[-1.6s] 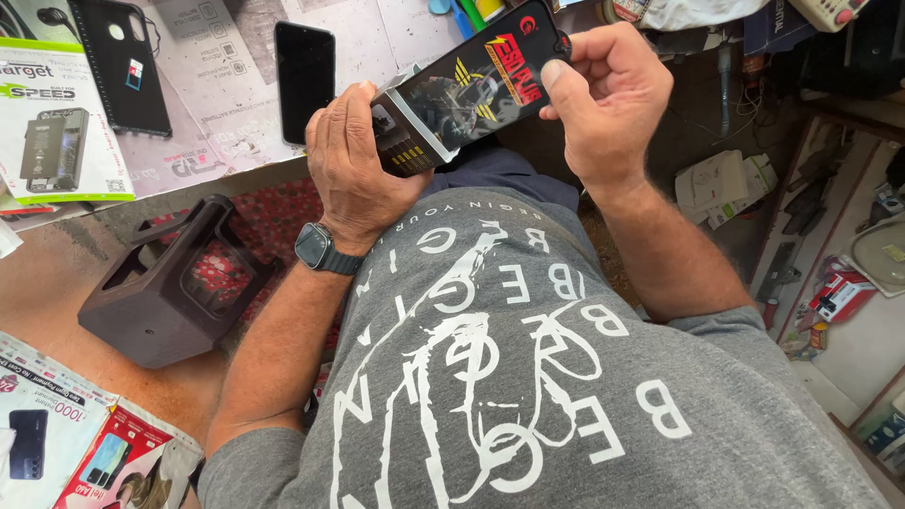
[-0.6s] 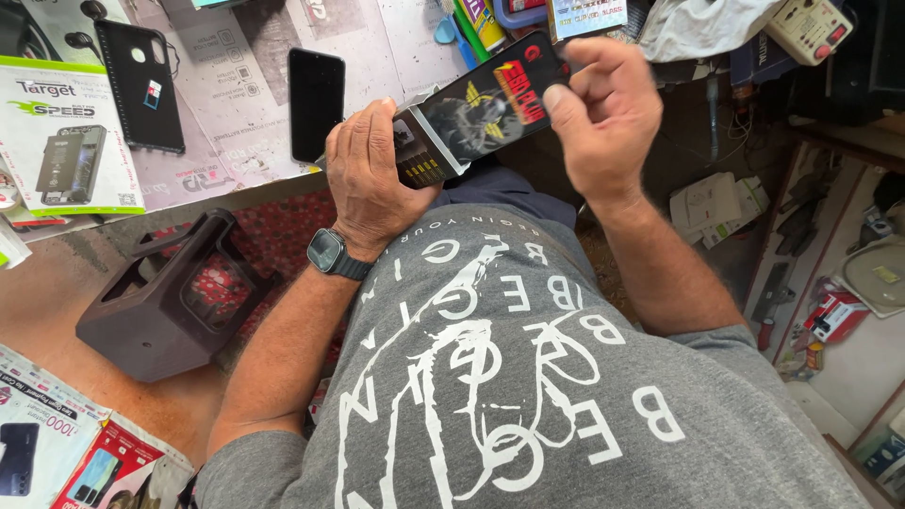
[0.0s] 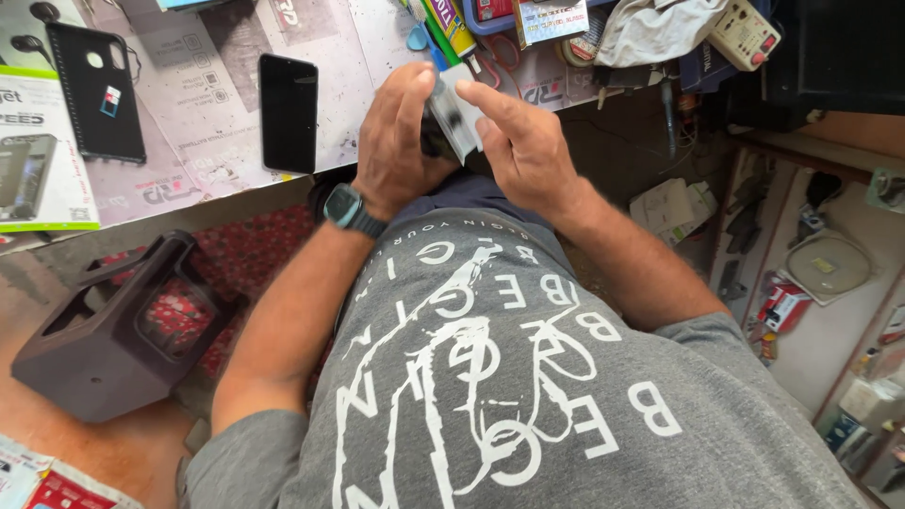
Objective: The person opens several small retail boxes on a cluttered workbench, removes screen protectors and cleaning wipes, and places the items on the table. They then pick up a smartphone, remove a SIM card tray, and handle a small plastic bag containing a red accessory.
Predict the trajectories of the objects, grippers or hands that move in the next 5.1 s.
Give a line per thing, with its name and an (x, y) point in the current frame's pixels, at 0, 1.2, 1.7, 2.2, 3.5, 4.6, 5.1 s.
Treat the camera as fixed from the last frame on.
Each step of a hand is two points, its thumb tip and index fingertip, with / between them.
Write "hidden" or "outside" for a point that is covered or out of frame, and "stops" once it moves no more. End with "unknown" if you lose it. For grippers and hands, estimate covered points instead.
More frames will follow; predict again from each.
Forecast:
black screen protector box: (440, 124) (438, 97) (529, 72) hidden (643, 33) hidden hidden
orange and yellow Super X box: hidden hidden hidden outside (425, 175) (368, 168) (310, 139)
left hand: (467, 138)/(426, 78) (469, 112)/(421, 54) (460, 126)/(399, 41) outside (441, 240)/(414, 103) (458, 201)/(410, 127) (404, 151)/(371, 91)
right hand: (475, 128)/(465, 91) (454, 113)/(460, 87) (568, 36)/(557, 18) unknown

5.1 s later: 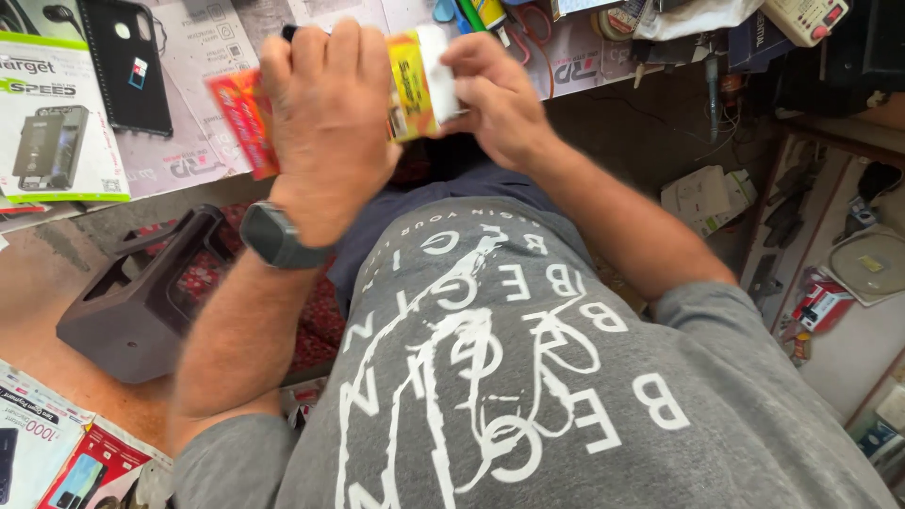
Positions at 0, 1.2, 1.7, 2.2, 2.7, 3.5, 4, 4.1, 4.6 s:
orange and yellow Super X box: (322, 105) (345, 135) (344, 140) (349, 138) (358, 143) (366, 138) (368, 133) (365, 135) (360, 132)
Super X screen protector in white sleeve: (441, 73) (434, 94) (430, 95) (442, 98) (455, 115) (473, 103) (470, 89) (467, 89) (406, 107)
left hand: (416, 119)/(383, 54) (404, 151)/(359, 84) (410, 162)/(359, 80) (414, 153)/(367, 83) (415, 167)/(392, 93) (430, 159)/(384, 93) (433, 160)/(367, 90) (434, 162)/(364, 94) (437, 155)/(356, 91)
right hand: (460, 85)/(445, 58) (468, 75)/(455, 87) (452, 112)/(460, 100) (461, 98)/(465, 90) (455, 96)/(462, 80) (494, 77)/(497, 58) (516, 55)/(515, 33) (514, 58)/(516, 29) (420, 159)/(415, 82)

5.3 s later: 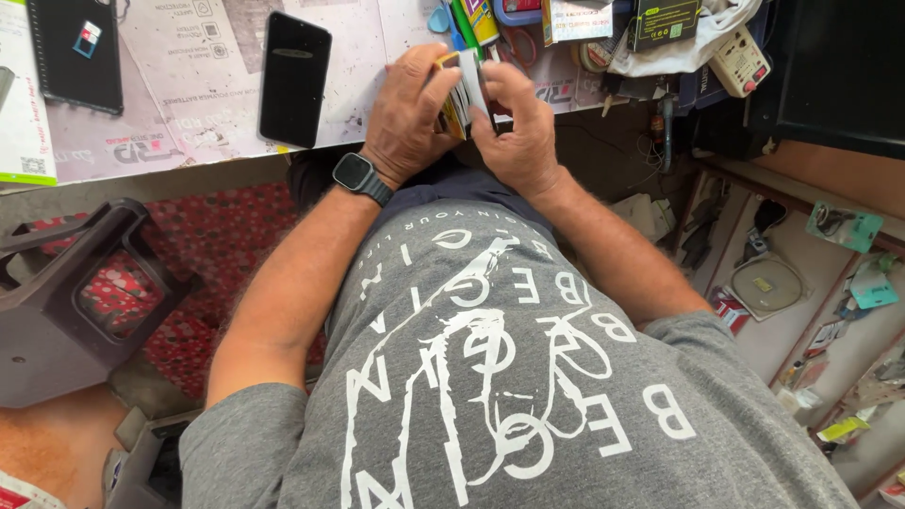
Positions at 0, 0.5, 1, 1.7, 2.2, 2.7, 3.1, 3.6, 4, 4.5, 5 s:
orange and yellow Super X box: (455, 96) (452, 94) (466, 89) (618, 59) outside (658, 66) stops
orange and yellow Super X box: hidden hidden hidden outside outside (342, 45) (413, 114) (433, 163) (395, 171) (414, 172) (374, 102)
left hand: (470, 119)/(449, 66) (479, 119)/(441, 54) (479, 111)/(449, 54) (374, 72)/(318, 23) outside (314, 37)/(344, 33) (409, 150)/(347, 70) (453, 195)/(422, 111) (453, 195)/(429, 126) (437, 202)/(429, 116) (409, 119)/(416, 54)
right hand: (469, 110)/(482, 74) (470, 106)/(474, 86) (474, 110)/(478, 93) outside outside (417, 142)/(439, 60) (467, 127)/(439, 113) (460, 165)/(452, 116) (457, 168)/(451, 120) (482, 151)/(465, 144) (475, 79)/(442, 71)

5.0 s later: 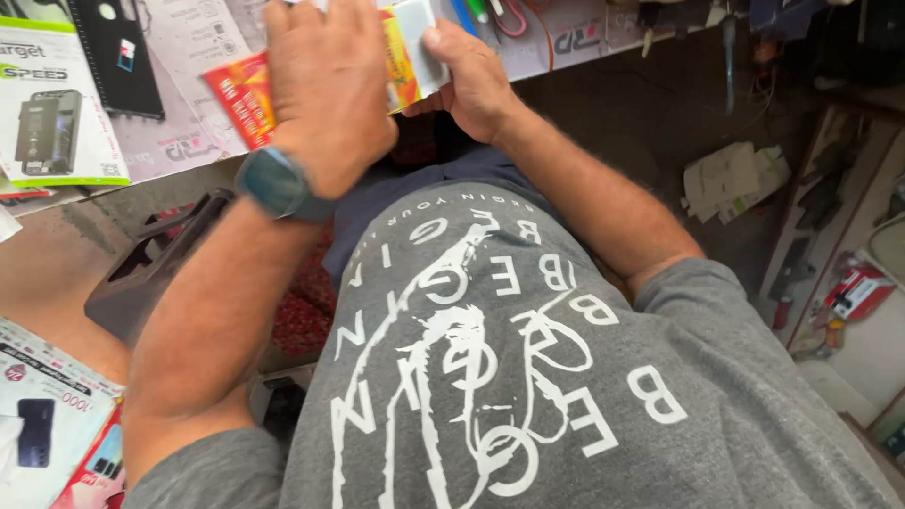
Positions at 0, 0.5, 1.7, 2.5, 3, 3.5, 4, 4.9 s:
orange and yellow Super X box: (314, 82) (335, 123) (332, 123) (339, 123) (372, 110) (412, 74) (408, 63) (426, 36)
Super X screen protector in white sleeve: (419, 45) (427, 67) (456, 47) (467, 53) (433, 70) hidden hidden hidden
left hand: (368, 92)/(355, 20) (386, 147)/(351, 45) (393, 136)/(343, 53) (396, 145)/(342, 72) (430, 132)/(365, 51) (441, 94)/(403, 34) (459, 87)/(403, 24) (462, 98)/(397, 12)
right hand: (435, 32)/(404, 31) (433, 63)/(435, 44) (508, 3)/outside (530, 11)/(547, 12) (433, 110)/(436, 43) (454, 80)/(433, 50) (442, 87)/(449, 41) (476, 43)/(484, 8)

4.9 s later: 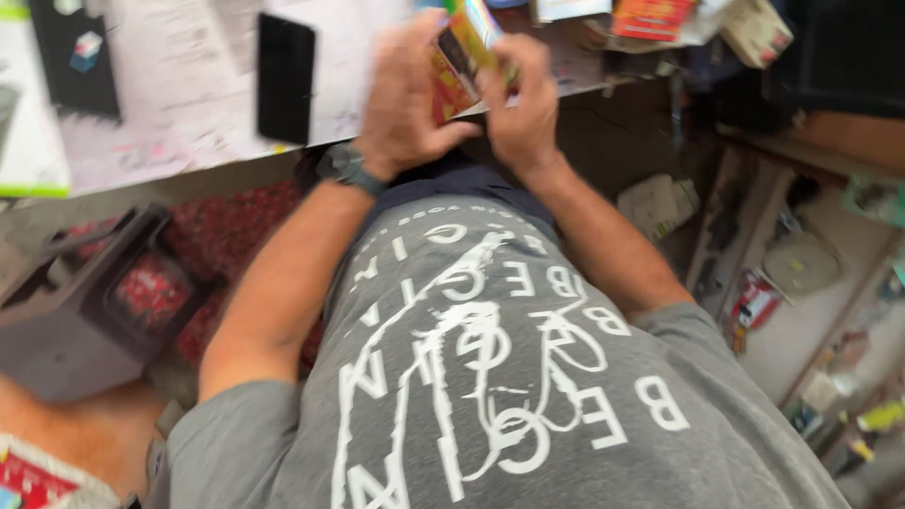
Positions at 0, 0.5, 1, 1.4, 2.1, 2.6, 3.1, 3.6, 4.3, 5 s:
orange and yellow Super X box: (464, 59) (535, 20) outside outside hidden hidden hidden hidden hidden hidden
black screen protector box: hidden hidden hidden (384, 79) (419, 135) (385, 134) (346, 74) (374, 110) (379, 117) (384, 96)
HD+ screen protector in white sleeve: hidden hidden hidden hidden hidden hidden hidden (460, 77) (460, 86) (484, 67)

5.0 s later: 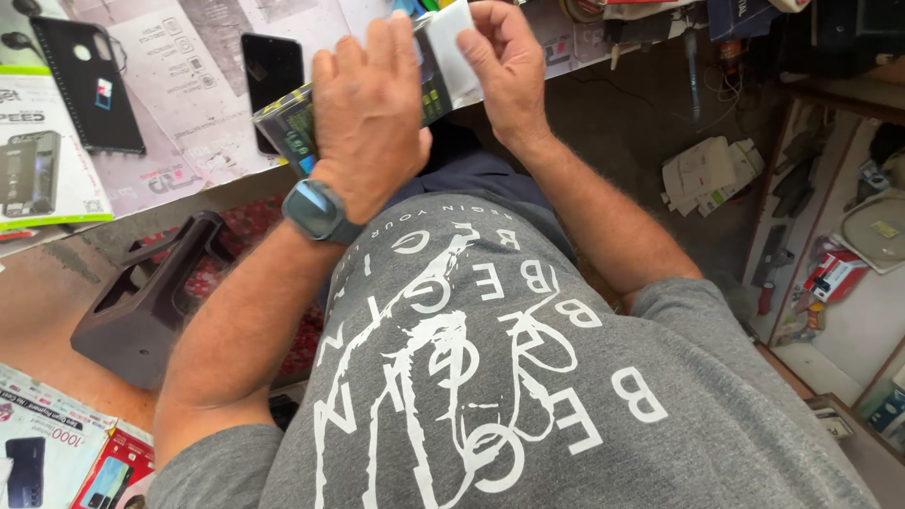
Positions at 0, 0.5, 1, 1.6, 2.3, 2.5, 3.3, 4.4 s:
black screen protector box: (346, 102) (341, 107) (380, 83) (406, 64) (455, 28) stops
HD+ screen protector in white sleeve: (452, 54) (443, 62) (473, 21) (401, 41) (216, 59) (221, 66) (361, 51) (390, 3)
left hand: (413, 122)/(393, 12) (397, 128)/(369, 36) (427, 91)/(375, 23) (440, 110)/(411, 5) (124, 77)/outside (133, 76)/outside (332, 195)/(336, 173) (392, 198)/(388, 196)
right hand: (466, 36)/(467, 22) (465, 25)/(468, 25) outside (472, 23)/(435, 24) (385, 97)/(342, 60) (388, 100)/(345, 69) (426, 82)/(418, 64) (416, 3)/outside

